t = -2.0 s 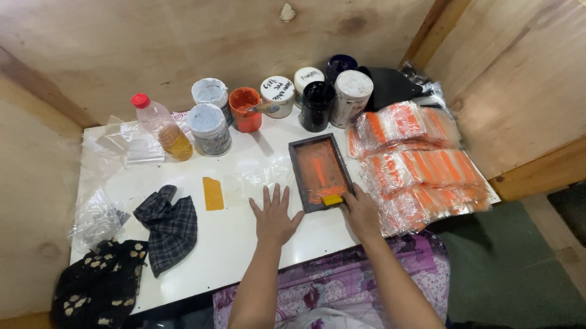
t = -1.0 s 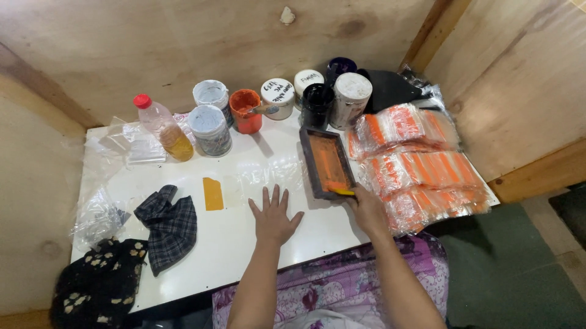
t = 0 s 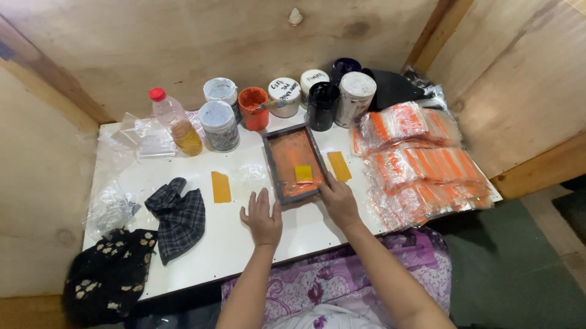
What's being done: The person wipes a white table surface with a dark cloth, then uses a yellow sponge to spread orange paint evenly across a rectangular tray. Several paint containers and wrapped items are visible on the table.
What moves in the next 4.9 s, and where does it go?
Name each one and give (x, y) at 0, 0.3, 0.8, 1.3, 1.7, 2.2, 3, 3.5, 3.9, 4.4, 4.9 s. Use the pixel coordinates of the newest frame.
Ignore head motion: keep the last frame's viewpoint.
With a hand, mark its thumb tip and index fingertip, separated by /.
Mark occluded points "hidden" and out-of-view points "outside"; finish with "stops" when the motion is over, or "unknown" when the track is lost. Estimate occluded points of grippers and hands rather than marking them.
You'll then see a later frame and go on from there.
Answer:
dark rectangular printing frame with orange paint: (295, 164) (290, 167) (287, 175) (284, 178) (282, 178) (284, 178) (295, 172) (296, 172) (292, 171) (299, 171) (300, 173)
small yellow squeegee: (303, 174) (298, 179) (296, 185) (297, 189) (299, 192) (298, 192) (283, 187) (282, 186) (277, 186) (281, 188) (283, 189)
left hand: (276, 201)/(268, 190) (291, 182)/(290, 170) (288, 183)/(290, 178) (299, 178)/(283, 182) (300, 183)/(284, 182) (303, 176)/(281, 170) (277, 183)/(269, 180) (276, 180)/(270, 180) (273, 182)/(268, 182) (277, 182)/(275, 184) (276, 182)/(274, 184)
right hand: (319, 189)/(321, 186) (310, 195)/(316, 191) (310, 202)/(313, 199) (306, 207)/(311, 203) (304, 211)/(311, 206) (304, 210)/(311, 206) (315, 201)/(317, 198) (313, 200)/(316, 196) (307, 200)/(310, 194) (315, 202)/(318, 196) (317, 203)/(319, 195)

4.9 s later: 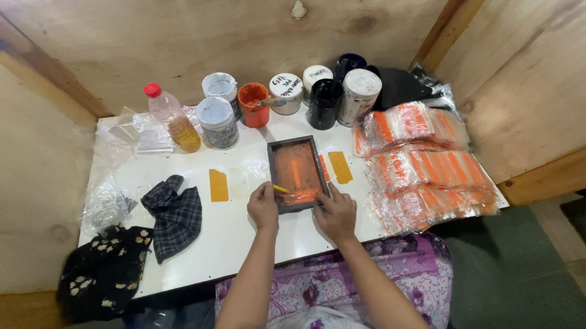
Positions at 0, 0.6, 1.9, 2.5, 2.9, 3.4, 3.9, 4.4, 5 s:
small yellow squeegee: (280, 189) (293, 183) (304, 201) (309, 198) (308, 196) (310, 196) (312, 186) (309, 192) (293, 165)
left hand: (273, 183)/(271, 184) (301, 187)/(278, 166) (284, 192)/(274, 181) (285, 197)/(274, 180) (281, 198)/(278, 181) (284, 198)/(278, 186) (308, 205)/(279, 184) (305, 203)/(278, 183) (302, 203)/(276, 181)
right hand: (315, 205)/(318, 196) (302, 189)/(297, 182) (311, 205)/(309, 204) (317, 201)/(314, 201) (316, 200)/(314, 199) (317, 200)/(315, 198) (320, 188)/(317, 185) (318, 193)/(315, 194) (298, 171)/(299, 169)

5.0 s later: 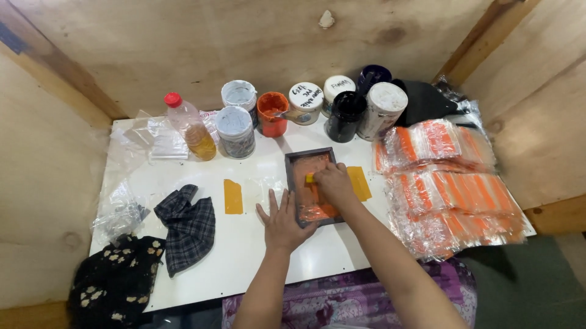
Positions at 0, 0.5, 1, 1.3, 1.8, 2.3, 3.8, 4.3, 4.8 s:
small yellow squeegee: (310, 178) (317, 177) (312, 184) (316, 202) (316, 195) (308, 162) (309, 172) (308, 180) (315, 205)
right hand: (315, 184)/(317, 182) (323, 179)/(323, 177) (317, 190)/(316, 187) (328, 203)/(323, 201) (323, 194)/(321, 190) (315, 164)/(312, 160) (315, 177)/(311, 175) (320, 183)/(318, 187) (322, 215)/(323, 213)

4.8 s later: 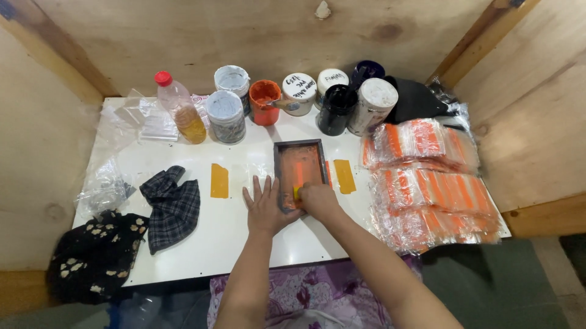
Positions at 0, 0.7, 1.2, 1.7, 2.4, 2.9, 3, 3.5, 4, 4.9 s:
small yellow squeegee: (298, 192) (297, 151) (303, 182) (296, 153) (295, 191) (293, 147) (290, 150) (297, 186) (304, 192) (310, 202)
left hand: (305, 211)/(277, 180) (304, 208)/(274, 178) (301, 205)/(272, 176) (301, 207)/(272, 178) (300, 206)/(272, 176) (301, 206)/(272, 177) (301, 205)/(271, 177) (300, 206)/(273, 176) (291, 204)/(272, 179) (281, 211)/(262, 188)
right hand: (303, 202)/(304, 200) (304, 151)/(302, 153) (315, 188)/(311, 189) (301, 156)/(298, 155) (301, 202)/(302, 193) (299, 150)/(299, 148) (298, 153)/(296, 152) (310, 191)/(306, 193) (310, 195)/(310, 192) (359, 188)/(345, 179)

